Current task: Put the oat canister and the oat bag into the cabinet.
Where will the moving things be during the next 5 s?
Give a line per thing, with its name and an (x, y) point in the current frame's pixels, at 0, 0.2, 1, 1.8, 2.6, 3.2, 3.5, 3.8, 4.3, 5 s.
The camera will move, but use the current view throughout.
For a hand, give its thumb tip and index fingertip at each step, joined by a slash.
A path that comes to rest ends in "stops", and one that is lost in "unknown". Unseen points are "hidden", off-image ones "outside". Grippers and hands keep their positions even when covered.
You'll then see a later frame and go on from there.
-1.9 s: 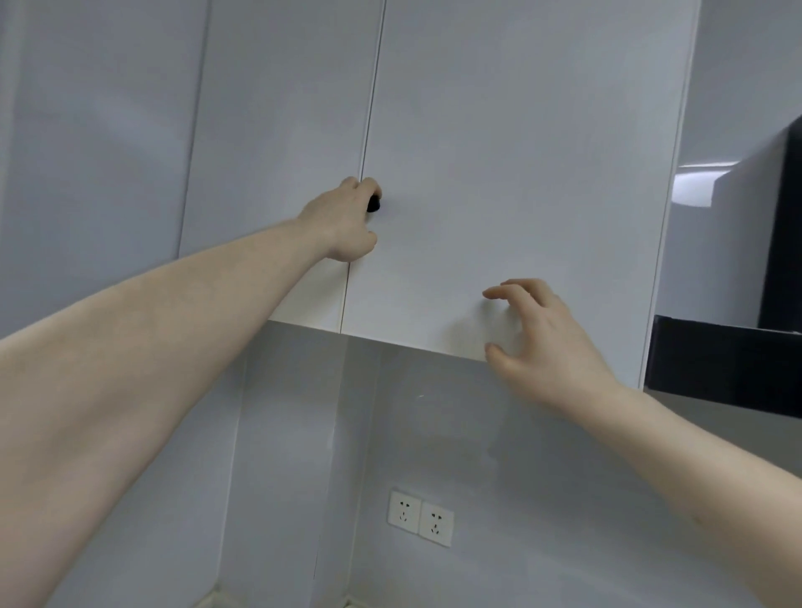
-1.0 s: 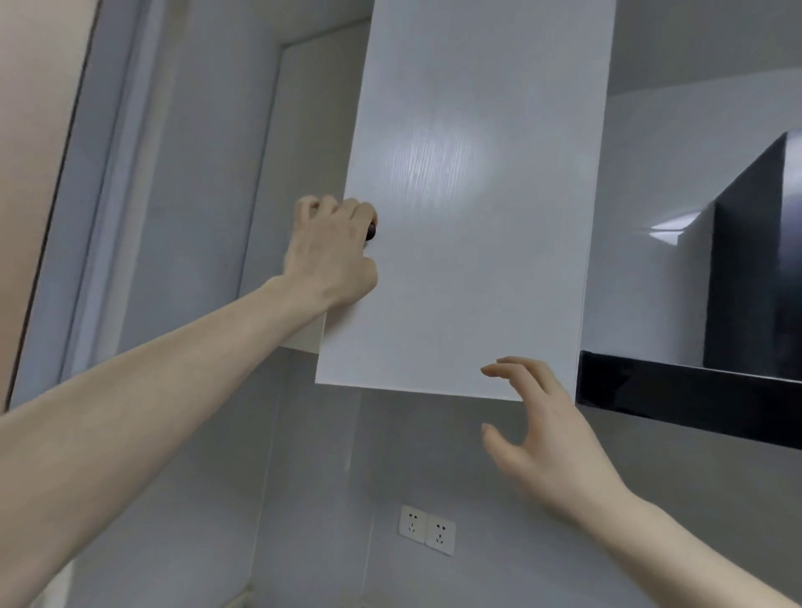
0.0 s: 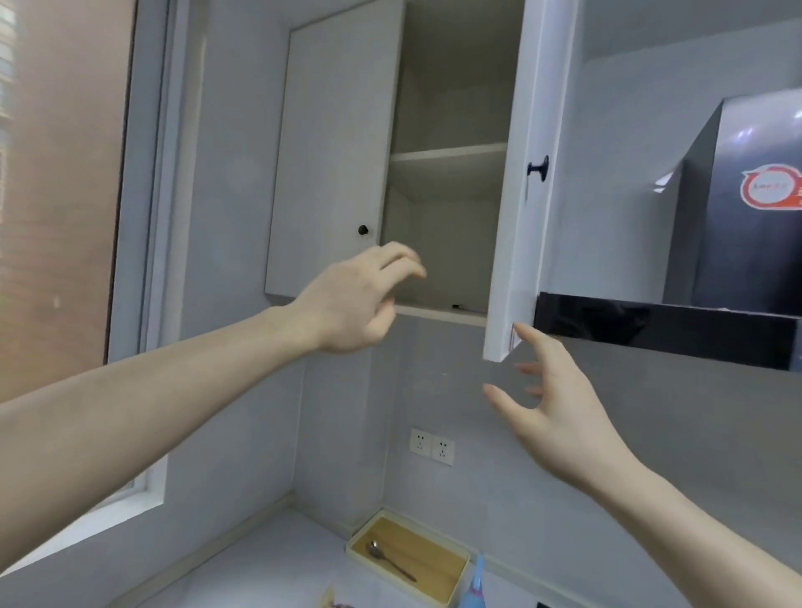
clear zip bag of oats: hidden outside outside outside (280, 535) (310, 386) (352, 307) (392, 270) (426, 277) (421, 299)
left hand: (384, 301)/(420, 276) (341, 397)/(368, 380) (272, 601)/(281, 591) (309, 603)/outside (280, 502)/(277, 509) (318, 346)/(315, 350) (357, 265)/(355, 266) (391, 229)/(392, 230) (413, 245)/(414, 243) (405, 289)/(404, 291)
right hand: (488, 386)/(518, 320) (465, 459)/(494, 391) outside/(373, 586) outside/(381, 604) outside/(344, 591) (347, 442)/(354, 415) (392, 343)/(395, 322) (433, 318)/(438, 304) (444, 319)/(452, 318) (444, 318)/(454, 314)

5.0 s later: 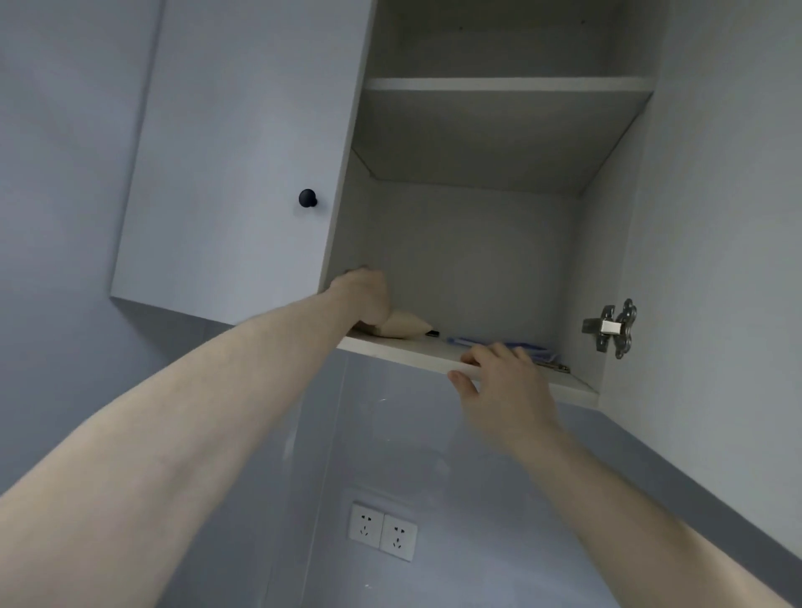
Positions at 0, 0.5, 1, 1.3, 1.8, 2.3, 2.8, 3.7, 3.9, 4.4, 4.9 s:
clear zip bag of oats: (399, 325) (359, 343) stops
clear zip bag of oats: outside outside outside outside outside outside outside outside outside (364, 425) (434, 293)
oat canister with cartoon lid: outside outside outside outside outside outside outside outside outside (184, 469) (263, 319)
left hand: (374, 307)/(370, 308) (319, 569)/(333, 535) outside outside outside outside outside outside outside (219, 483)/(219, 343) (317, 291)/(280, 208)
right hand: (454, 368)/(465, 360) (403, 551)/(396, 516) outside outside outside outside outside outside outside (404, 350)/(398, 358) (488, 220)/(479, 228)

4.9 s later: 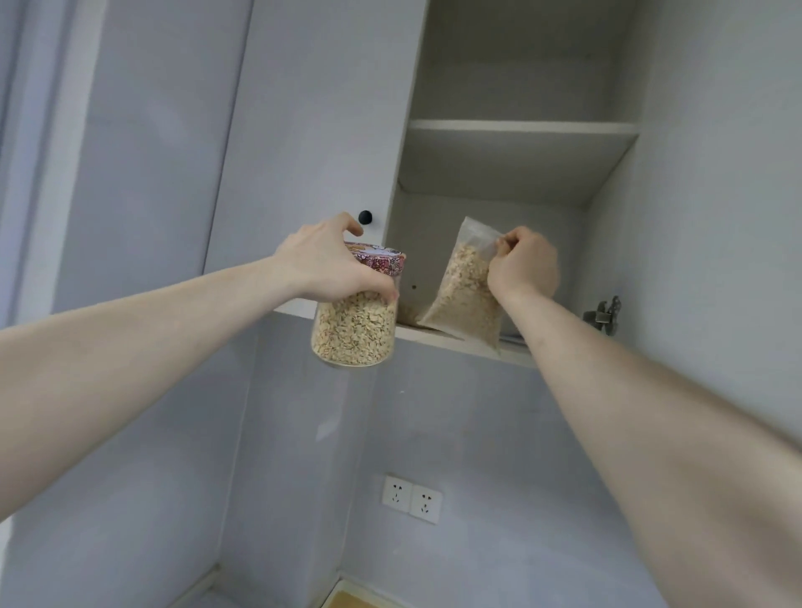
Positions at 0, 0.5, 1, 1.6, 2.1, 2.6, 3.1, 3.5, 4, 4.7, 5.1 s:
clear zip bag of oats: (467, 291) (497, 276) (513, 297) (501, 327) (498, 326) (511, 324) (516, 325) (519, 327) (538, 342) (538, 342) hidden
oat canister with cartoon lid: (358, 308) (379, 275) (390, 286) (410, 293) (449, 271) (461, 298) (466, 299) (471, 295) (478, 313) (478, 313) hidden
left hand: (403, 289)/(366, 232) (427, 259)/(388, 201) (433, 270)/(400, 214) (454, 280)/(420, 226) (490, 251)/(451, 210) (498, 280)/(460, 251) (456, 303)/(459, 254) (446, 317)/(462, 270) (415, 297)/(447, 244) outside outside
right hand: (510, 237)/(503, 242) (531, 226)/(529, 229) (542, 254)/(536, 255) (495, 329)/(500, 331) (507, 326)/(501, 330) (503, 328)/(498, 333) (499, 332)/(500, 346) (493, 344)/(498, 357) (477, 402)/(480, 375) outside/(708, 576) outside

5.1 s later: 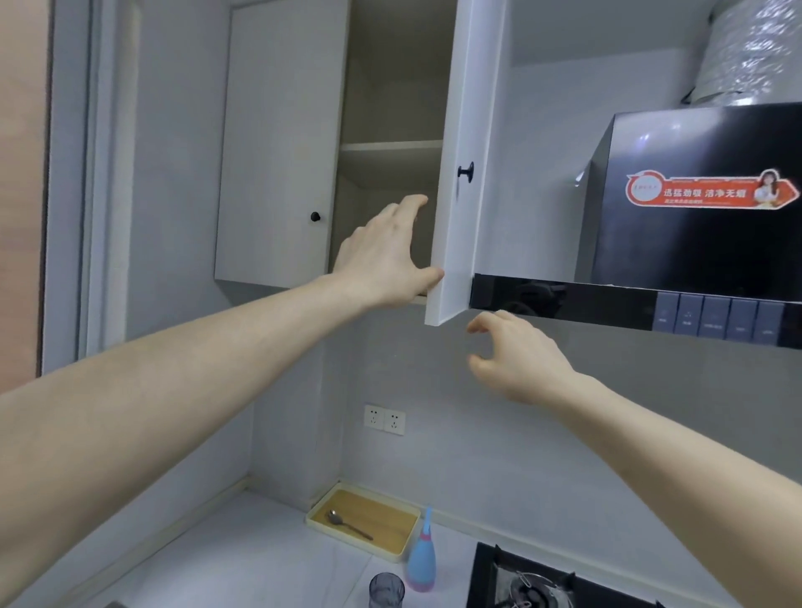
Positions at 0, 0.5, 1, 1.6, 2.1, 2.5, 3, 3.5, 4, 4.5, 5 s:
white cabinet door with black knob: (471, 132) (450, 135) (397, 134) (375, 155) (379, 162) (388, 169) (390, 171) (397, 181) (397, 185) (397, 185) hidden
left hand: (438, 270)/(421, 196) (413, 267)/(408, 223) (318, 263)/(317, 239) (294, 265)/(299, 255) (294, 267)/(294, 255) (331, 291)/(333, 240) (340, 309)/(350, 261) (341, 316)/(356, 271) (345, 327)/(355, 278) (339, 350)/(356, 311) (338, 507)/(365, 470)
right hand: (474, 353)/(470, 325) (474, 332)/(476, 295) (452, 310)/(453, 276) (427, 298)/(428, 264) (436, 301)/(435, 263) (442, 307)/(441, 266) (450, 324)/(446, 280) (446, 331)/(444, 284) (439, 339)/(440, 286) (424, 352)/(430, 308) (387, 495)/(396, 444)

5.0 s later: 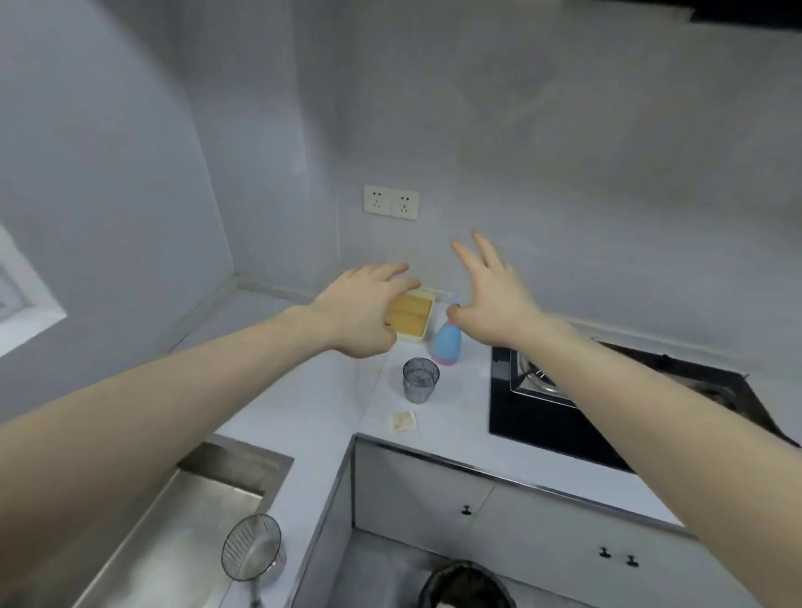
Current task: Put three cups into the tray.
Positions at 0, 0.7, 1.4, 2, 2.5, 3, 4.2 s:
left hand: (388, 331)/(415, 278) (363, 513)/(358, 458) outside outside outside outside outside
right hand: (453, 308)/(457, 240) (456, 463)/(442, 404) outside/(369, 551) outside outside outside/(348, 569) (365, 560)/(356, 501)

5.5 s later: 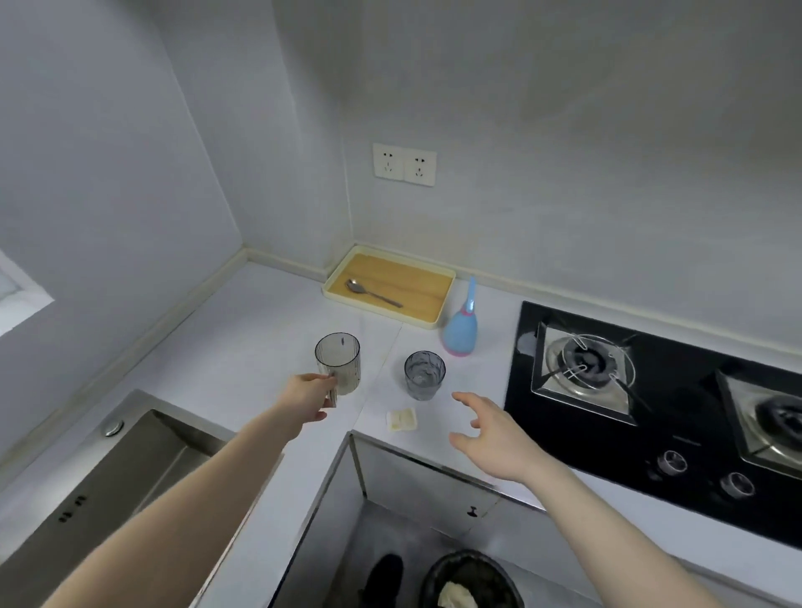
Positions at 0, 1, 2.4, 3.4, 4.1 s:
clear ribbed glass mug: (338, 362) (379, 329) (556, 435) hidden hidden
left hand: (335, 380)/(335, 384) (370, 352)/(373, 354) outside outside outside
right hand: (452, 432)/(453, 391) (426, 391)/(429, 367) outside outside outside

